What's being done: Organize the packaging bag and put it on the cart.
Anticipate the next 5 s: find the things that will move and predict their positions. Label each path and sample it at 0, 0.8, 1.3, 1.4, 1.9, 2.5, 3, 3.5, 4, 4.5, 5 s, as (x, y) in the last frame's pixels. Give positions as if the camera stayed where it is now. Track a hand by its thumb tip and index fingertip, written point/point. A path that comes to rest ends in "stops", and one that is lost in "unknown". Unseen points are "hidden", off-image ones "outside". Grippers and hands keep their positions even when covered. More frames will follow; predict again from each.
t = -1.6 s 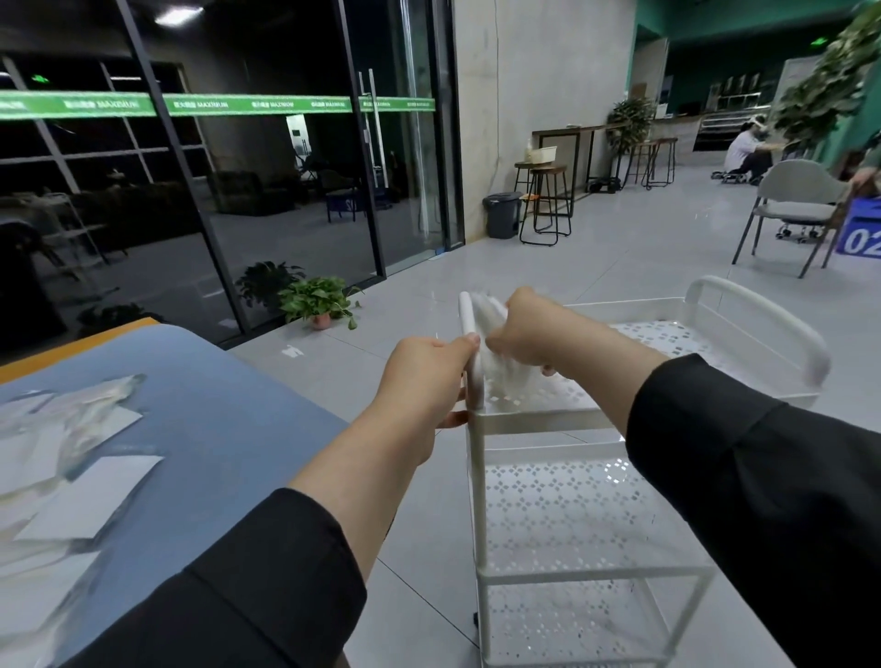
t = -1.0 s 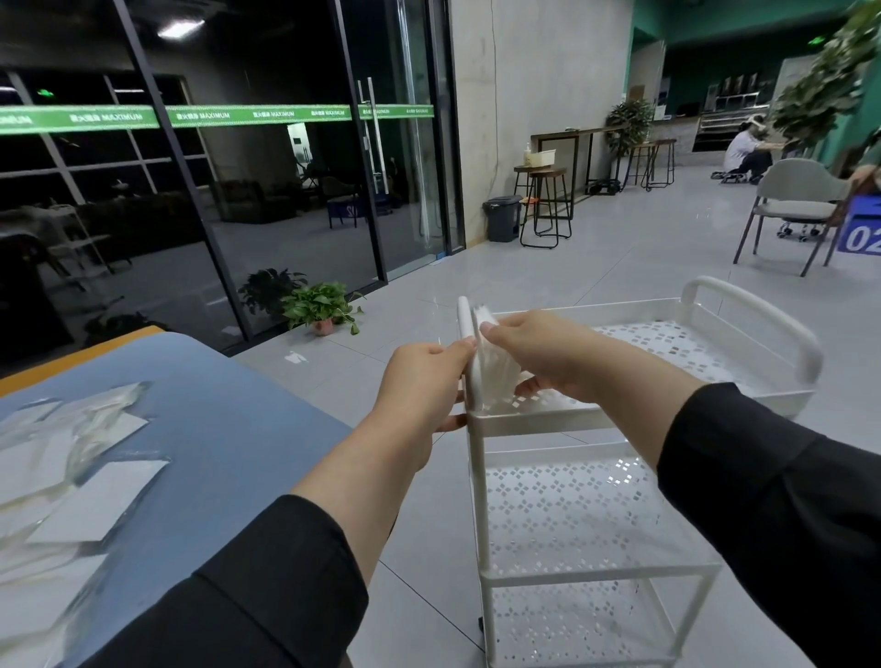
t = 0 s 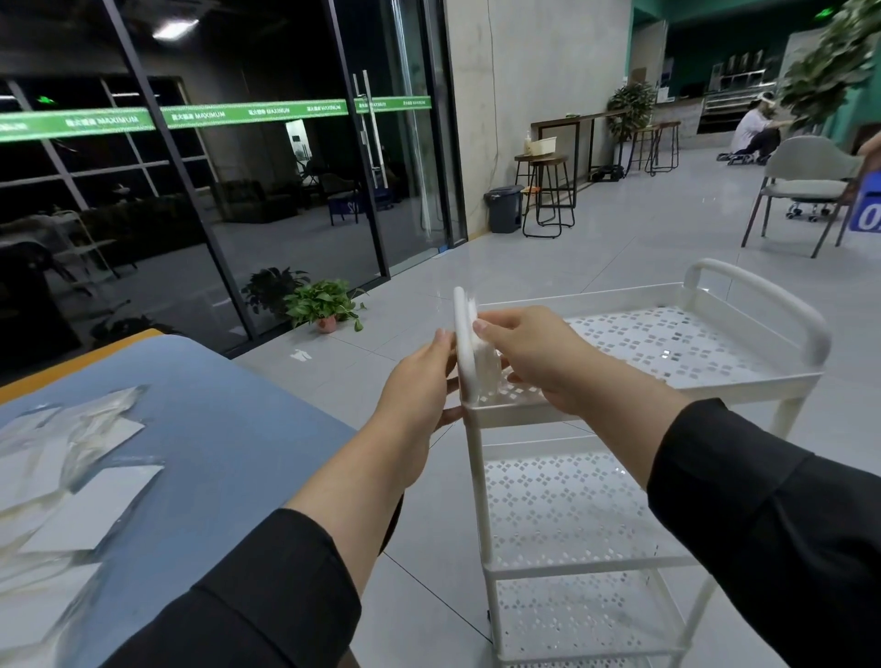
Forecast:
left hand: (440, 328)/(479, 339) (457, 317)/(485, 324) (445, 306)/(479, 320) (442, 306)/(471, 321) (443, 304)/(470, 314) (471, 319)/(476, 306) (473, 320)/(472, 301) (462, 312)/(460, 293) (294, 321)/(308, 307) outside outside
right hand: (478, 320)/(464, 321) (474, 324)/(452, 320) (480, 326)/(463, 332) (482, 320)/(470, 333) (492, 301)/(468, 329) (477, 325)/(465, 322) (502, 306)/(482, 303) (513, 287)/(498, 278) (374, 244)/(369, 233) outside outside

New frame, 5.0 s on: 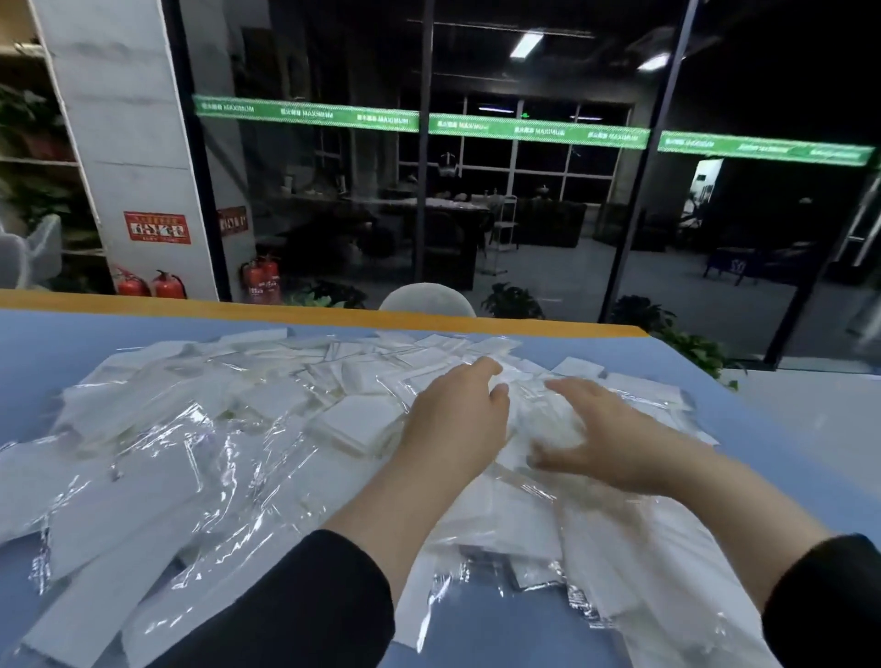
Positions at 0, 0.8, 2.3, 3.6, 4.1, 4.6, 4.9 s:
thick stack of clear bags with white inserts: hidden (576, 384) (535, 421) (521, 396) (511, 373) (500, 367) (468, 356)
left hand: (497, 381)/(498, 364) (523, 388)/(520, 355) (521, 351)/(508, 402) (535, 399)/(518, 394) (519, 399)/(528, 384) (506, 392)/(519, 378) (483, 379)/(490, 354)
right hand: (523, 455)/(544, 378) (601, 401)/(606, 409) (519, 437)/(528, 390) (633, 405)/(639, 404) (592, 450)/(609, 396) (601, 415)/(607, 430) (616, 366)/(619, 401)

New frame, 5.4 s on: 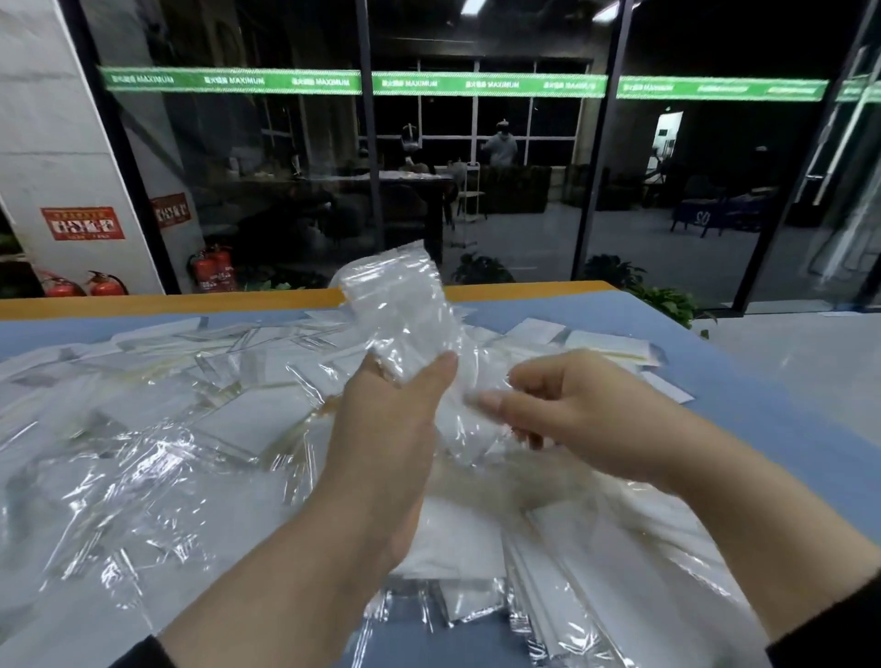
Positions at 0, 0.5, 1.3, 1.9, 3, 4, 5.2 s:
thick stack of clear bags with white inserts: (410, 331) (451, 353) (404, 331) (445, 317) (486, 394) (533, 383) (515, 357)
left hand: (456, 353)/(450, 345) (461, 395)/(466, 374) (450, 337)/(454, 350) (477, 337)/(474, 324) (468, 338)/(455, 331) (532, 404)/(514, 400) (521, 389)/(492, 374)
right hand: (476, 391)/(528, 432) (561, 454)/(577, 378) (540, 343)/(519, 311) (462, 397)/(452, 348) (505, 410)/(496, 371) (753, 514)/(746, 468) (606, 424)/(649, 368)

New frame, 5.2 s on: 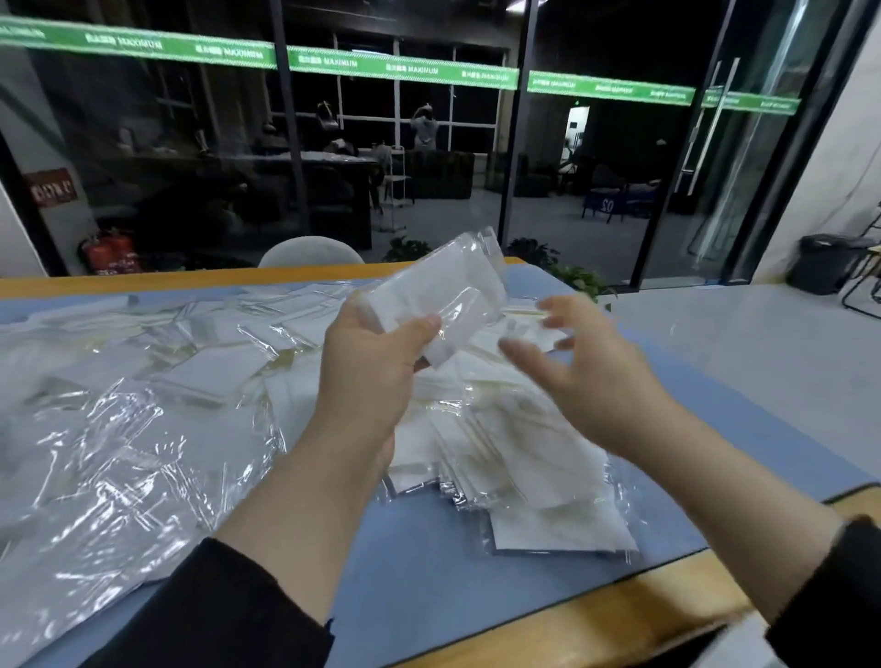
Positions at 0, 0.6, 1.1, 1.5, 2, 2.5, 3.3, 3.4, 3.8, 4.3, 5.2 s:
thick stack of clear bags with white inserts: (435, 296) (435, 296) (374, 268) (382, 278) (385, 283) (492, 363) (677, 310) (746, 340) (739, 421) (739, 429) (858, 401)
left hand: (441, 321)/(419, 309) (436, 313)/(419, 287) (372, 287)/(350, 260) (382, 296)/(362, 273) (381, 300)/(361, 290) (501, 369)/(462, 331) (661, 337)/(630, 268) (768, 311)/(695, 285) (682, 345)/(681, 384) (668, 363)/(670, 369) (789, 423)/(740, 331)
right hand: (498, 337)/(531, 304) (510, 419)/(510, 396) (574, 308)/(568, 300) (513, 390)/(505, 352) (533, 358)/(502, 321) (503, 381)/(529, 329) (677, 345)/(709, 281) (726, 371)/(763, 311) (726, 444)/(754, 364) (733, 441)/(747, 378) (847, 429)/outside

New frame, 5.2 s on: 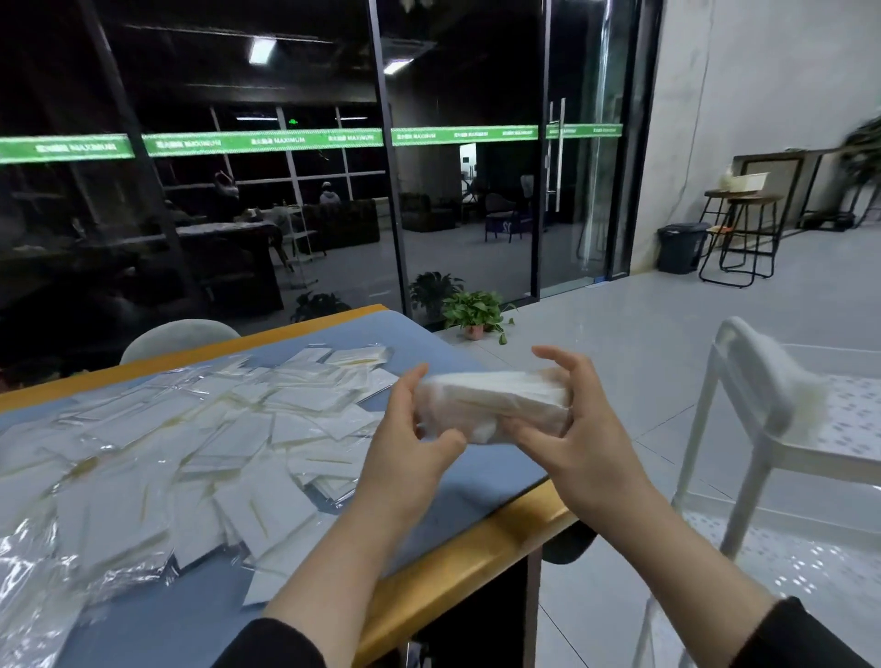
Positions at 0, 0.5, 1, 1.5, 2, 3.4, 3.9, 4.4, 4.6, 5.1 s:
stack of clear bags with white inserts: (782, 386) (782, 386) (782, 386) (782, 386) (797, 397) (796, 381) (760, 381) (760, 381) (760, 381) hidden
thick stack of clear bags with white inserts: (491, 405) (727, 388) outside (831, 392) (830, 394) (818, 383) (796, 383) (796, 383) (796, 383) hidden
left hand: (469, 430)/(438, 363) (709, 403)/(673, 329) (776, 292)/(752, 265) (819, 360)/(790, 335) (880, 406)/(810, 338) outside/(829, 329) (830, 338)/(792, 315) (611, 315)/(595, 305) (383, 353)/(382, 328) (66, 429)/(81, 404)
right hand: (508, 424)/(533, 352) (802, 427)/(799, 335) outside (837, 379)/(857, 346) (879, 360)/(851, 379) (832, 361)/(819, 340) outside/(855, 344) (720, 276)/(690, 280) (481, 339)/(468, 343) (149, 442)/(185, 409)

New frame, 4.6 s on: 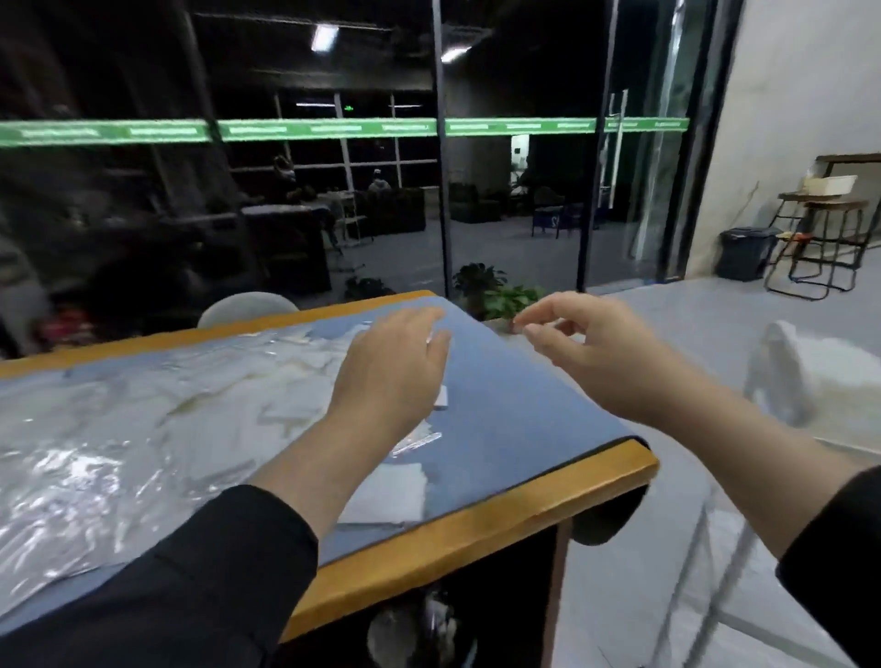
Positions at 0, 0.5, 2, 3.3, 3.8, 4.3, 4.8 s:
small bunch of clear bags with white inserts: hidden hidden (200, 398) (206, 411) (206, 416) (220, 383) (213, 364)
left hand: (439, 327)/(438, 307) (179, 370)/(187, 351) (87, 326)/(122, 348) (144, 358)/(159, 378) (173, 346)/(198, 369) (208, 381)/(210, 368) (195, 356)/(192, 361)
right hand: (528, 321)/(515, 324) (238, 387)/(264, 365) (197, 390)/(182, 333) (220, 425)/(221, 395) (207, 432)/(205, 389) (237, 384)/(229, 368) (287, 472)/(325, 419)

